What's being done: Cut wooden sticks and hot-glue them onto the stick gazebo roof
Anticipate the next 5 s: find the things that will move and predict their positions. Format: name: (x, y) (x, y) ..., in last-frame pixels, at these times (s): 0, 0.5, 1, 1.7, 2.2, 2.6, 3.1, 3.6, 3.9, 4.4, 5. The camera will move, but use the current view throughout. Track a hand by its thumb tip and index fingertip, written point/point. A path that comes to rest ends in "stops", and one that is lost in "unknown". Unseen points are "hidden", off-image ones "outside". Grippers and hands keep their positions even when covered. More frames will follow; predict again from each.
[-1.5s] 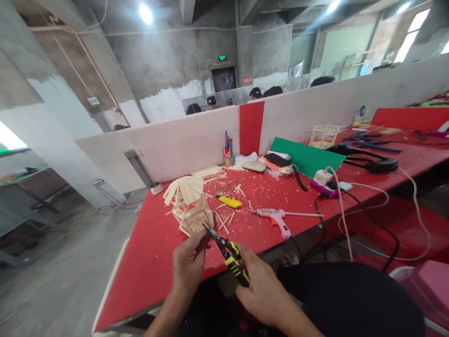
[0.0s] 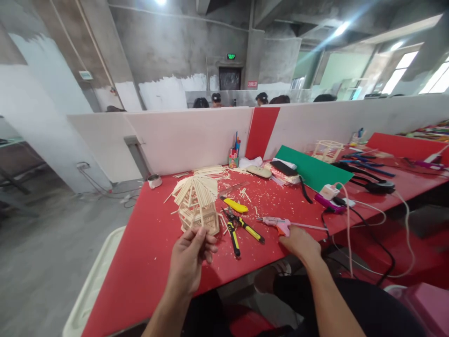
pink hot glue gun: (281, 225) (232, 167) (218, 165) (218, 176) (214, 181) (215, 180) (219, 173) (216, 174) (218, 174) (219, 168) (219, 168)
thin wooden stick: (202, 218) (197, 203) (195, 202) (194, 210) (194, 210) (195, 210) (196, 209) (196, 210) (196, 208) (194, 201) (194, 199)
left hand: (209, 230)/(207, 233) (204, 210)/(201, 214) (202, 209)/(201, 216) (199, 214)/(202, 221) (200, 213)/(203, 220) (201, 213)/(205, 221) (202, 216)/(203, 223) (200, 218)/(201, 222) (202, 214)/(202, 221) (199, 208)/(201, 218) (198, 204)/(199, 212)
right hand: (284, 235)/(287, 231) (242, 182)/(240, 177) (223, 178)/(228, 168) (227, 188)/(229, 178) (223, 189)/(224, 180) (226, 188)/(226, 181) (227, 185)/(228, 175) (225, 184)/(226, 176) (226, 185)/(227, 175) (227, 180)/(227, 171) (227, 180)/(227, 169)

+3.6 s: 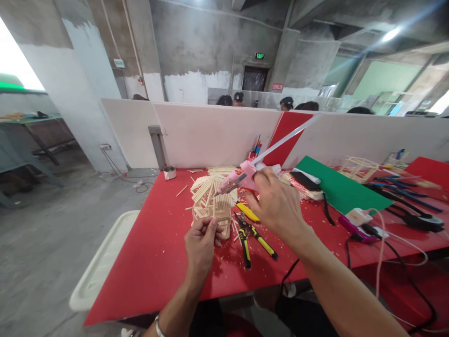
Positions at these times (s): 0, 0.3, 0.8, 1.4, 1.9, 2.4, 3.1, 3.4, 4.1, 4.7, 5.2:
thin wooden stick: (213, 209) (214, 207) (214, 200) stops
left hand: (218, 218)/(217, 222) (220, 215)/(218, 222) (220, 208)/(219, 219) (219, 203)/(217, 212) (215, 203)/(218, 212) (219, 207)/(219, 215) stops

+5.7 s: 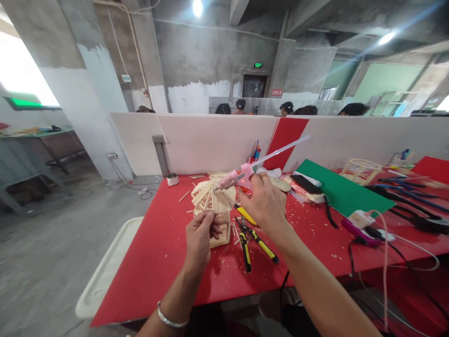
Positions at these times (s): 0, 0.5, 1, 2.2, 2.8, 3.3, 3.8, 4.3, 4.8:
pink hot glue gun: (241, 175) (290, 216) (301, 235) (300, 240) stops
thin wooden stick: hidden hidden hidden hidden (232, 212) (237, 213) (237, 208) (236, 204) (234, 222)
left hand: (216, 211)/(217, 218) (214, 210)/(218, 217) (214, 215)/(217, 218) (222, 237)/(223, 237) (232, 235)/(231, 245) (231, 232)/(230, 233) (232, 236)/(231, 237) (231, 234)/(231, 235) (235, 233)/(237, 243)
right hand: (243, 188)/(248, 180) (276, 229)/(289, 227) (302, 245)/(304, 248) (237, 225)/(236, 225) (228, 219)/(229, 213) (241, 206)/(241, 206) (230, 217)/(233, 213) (233, 206)/(235, 204) (233, 215)/(231, 210)

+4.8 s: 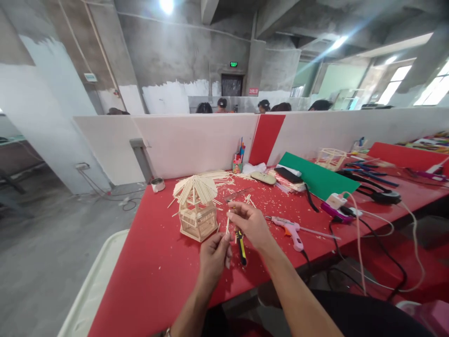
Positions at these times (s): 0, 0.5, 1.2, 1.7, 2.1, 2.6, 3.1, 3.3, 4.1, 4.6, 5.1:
thin wooden stick: (228, 223) (211, 215) (192, 199) (188, 199) (185, 198) stops
left hand: (230, 234)/(233, 243) (215, 231)/(217, 243) (189, 212)/(194, 223) (185, 208)/(191, 214) (177, 212)/(179, 212) (180, 213)/(182, 210) (178, 209)/(184, 214) stops
right hand: (227, 215)/(224, 211) (211, 211)/(205, 191) (196, 187)/(197, 191) (193, 186)/(193, 189) (191, 182)/(191, 185) (189, 181)/(189, 185) (188, 186)/(187, 189) stops

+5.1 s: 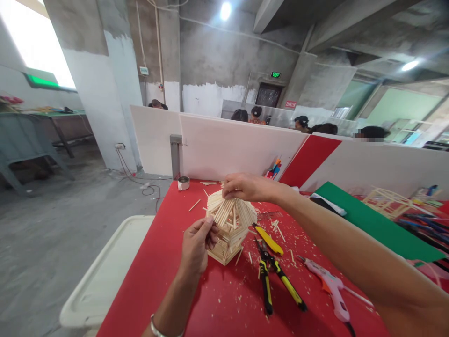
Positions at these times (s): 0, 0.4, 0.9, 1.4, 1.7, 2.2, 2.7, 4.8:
yellow and black cutting pliers: (269, 267) (269, 267) (269, 267) (269, 267) (269, 267) (286, 268) (289, 303) (277, 309)
thin wooden stick: (219, 208) (219, 207) (214, 208) (263, 272) (281, 268) (260, 253) (269, 250) (263, 273)
left hand: (215, 219)/(216, 227) (215, 219)/(216, 227) (209, 220)/(211, 225) (267, 280)/(273, 281) (273, 278)/(278, 282) (265, 265)/(260, 268) (267, 265)/(266, 273) (272, 279)/(266, 287)
right hand: (227, 197)/(224, 202) (227, 196)/(224, 201) (225, 195)/(223, 201) (276, 269)/(270, 275) (293, 275)/(289, 257) (293, 294)/(283, 277) outside/(290, 291) outside/(278, 297)

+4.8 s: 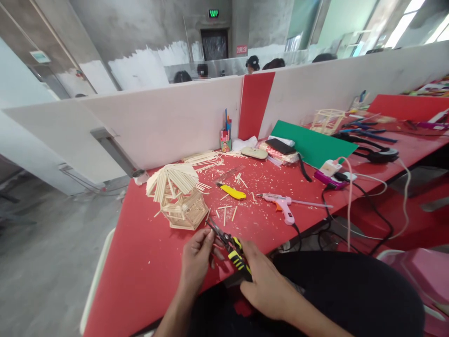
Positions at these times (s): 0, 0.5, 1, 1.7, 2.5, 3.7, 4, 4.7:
yellow and black cutting pliers: (232, 249) (228, 255) (223, 257) (221, 255) (223, 226) (226, 232) stops
pink hot glue gun: (281, 203) (281, 203) (281, 203) (281, 203) (281, 203) (281, 204) (254, 193) (161, 156)
thin wooden stick: (211, 230) (207, 235) (201, 239) (205, 239) (199, 232) (152, 215) (151, 205) (154, 196)
left hand: (216, 231)/(218, 239) (215, 239)/(218, 250) (205, 243)/(210, 256) (209, 247)/(210, 238) (201, 234)/(205, 243) (151, 219)/(156, 223) (149, 208)/(152, 216) (155, 205)/(150, 212)
right hand: (248, 283)/(234, 239) (240, 291)/(227, 247) (232, 295)/(224, 248) (231, 285)/(233, 248) (229, 244)/(235, 223) (281, 213)/(283, 213) unknown

